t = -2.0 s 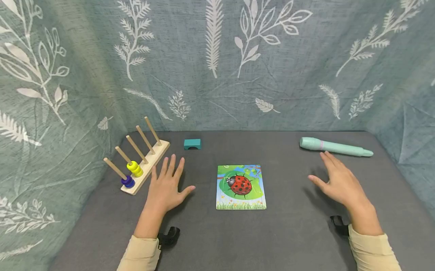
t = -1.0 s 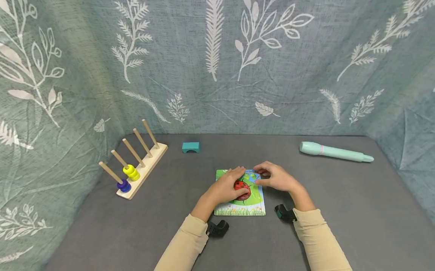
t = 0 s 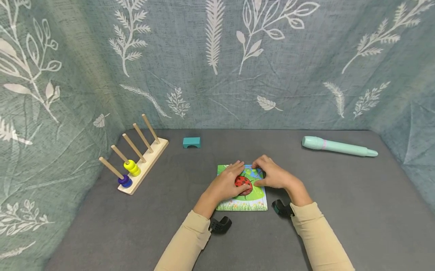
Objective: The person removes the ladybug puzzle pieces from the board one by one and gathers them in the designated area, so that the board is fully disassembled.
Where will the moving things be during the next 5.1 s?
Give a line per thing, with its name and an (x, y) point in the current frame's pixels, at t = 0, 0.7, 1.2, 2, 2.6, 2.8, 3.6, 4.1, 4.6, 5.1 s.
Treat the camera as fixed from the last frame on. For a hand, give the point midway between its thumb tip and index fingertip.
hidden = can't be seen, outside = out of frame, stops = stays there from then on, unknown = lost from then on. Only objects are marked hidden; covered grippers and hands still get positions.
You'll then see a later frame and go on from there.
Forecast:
blue and green corner puzzle piece: (256, 172) (254, 172) (255, 171) (308, 167) (340, 171) stops
right hand: (243, 175) (244, 173) (246, 170) (297, 164) (328, 167) (328, 168) (330, 162) (296, 160) (246, 167) (236, 171)

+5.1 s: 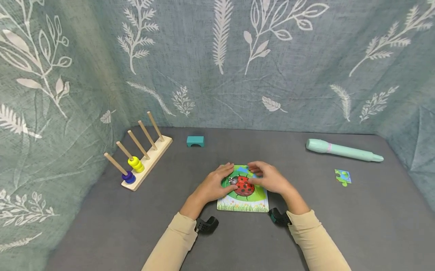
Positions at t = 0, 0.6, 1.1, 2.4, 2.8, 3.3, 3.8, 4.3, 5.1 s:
blue, green and red edge puzzle piece: (242, 172) (242, 172) (242, 171) (279, 165) (306, 168) (316, 171) stops
right hand: (238, 171) (235, 173) (236, 173) (272, 165) (296, 166) (306, 170) (307, 170) (304, 167) (268, 169)

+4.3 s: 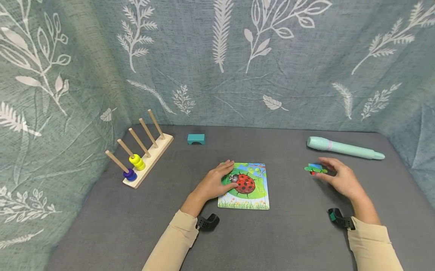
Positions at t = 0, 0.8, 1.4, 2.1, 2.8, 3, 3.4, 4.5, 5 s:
green corner puzzle piece: hidden (230, 170) (230, 170) (230, 170) (229, 170) (229, 170) (230, 170) (262, 164) (288, 164)
right hand: (304, 165) (269, 168) (230, 168) (223, 178) (226, 171) (226, 170) (224, 171) (255, 163) (281, 164)

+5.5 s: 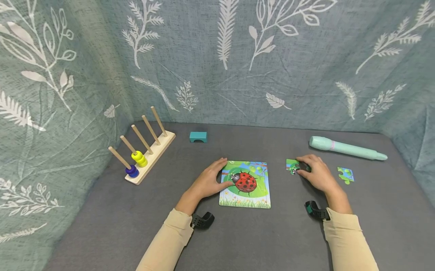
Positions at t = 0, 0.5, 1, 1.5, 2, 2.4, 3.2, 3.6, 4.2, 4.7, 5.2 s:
red and light green edge puzzle piece: (258, 184) (258, 184) (258, 184) (258, 184) (259, 183) (259, 184) (258, 182) (281, 178) (336, 187) (347, 192) (347, 192)
left hand: (221, 170) (222, 170) (237, 182) (240, 186) stops
right hand: (286, 164) (280, 162) (258, 178) (251, 182) (251, 183) (251, 182) (253, 180) (274, 177) (328, 185) (339, 190) (340, 189)

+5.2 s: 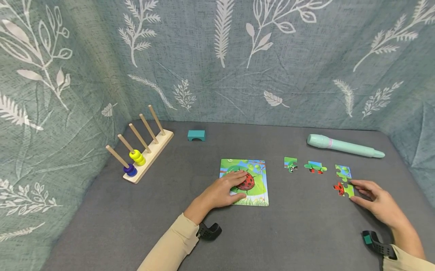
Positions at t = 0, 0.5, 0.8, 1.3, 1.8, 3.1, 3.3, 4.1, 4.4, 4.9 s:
red black-spotted puzzle piece: hidden hidden hidden (243, 182) (243, 182) (244, 178) (245, 178) (277, 177) (305, 181) (319, 184)
left hand: (238, 184) (237, 184) (236, 184) (229, 183) stops
right hand: (337, 187) (326, 181) (298, 180) (256, 178) (236, 178) (237, 175) (238, 174) (269, 174) (294, 178) (307, 181)

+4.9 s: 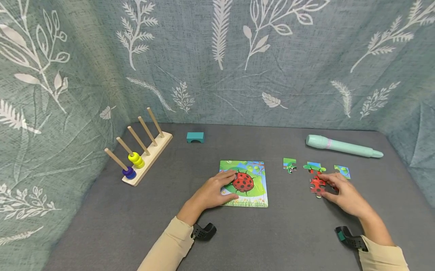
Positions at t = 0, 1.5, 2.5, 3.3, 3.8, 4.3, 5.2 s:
green puzzle piece with ladybug head: hidden (228, 183) (228, 182) (229, 181) (235, 176) (268, 177) (292, 181)
left hand: (228, 184) (217, 180) (216, 181) unknown
right hand: (306, 182) (261, 176) (222, 180) (222, 180) (228, 175) (259, 175) (283, 179)

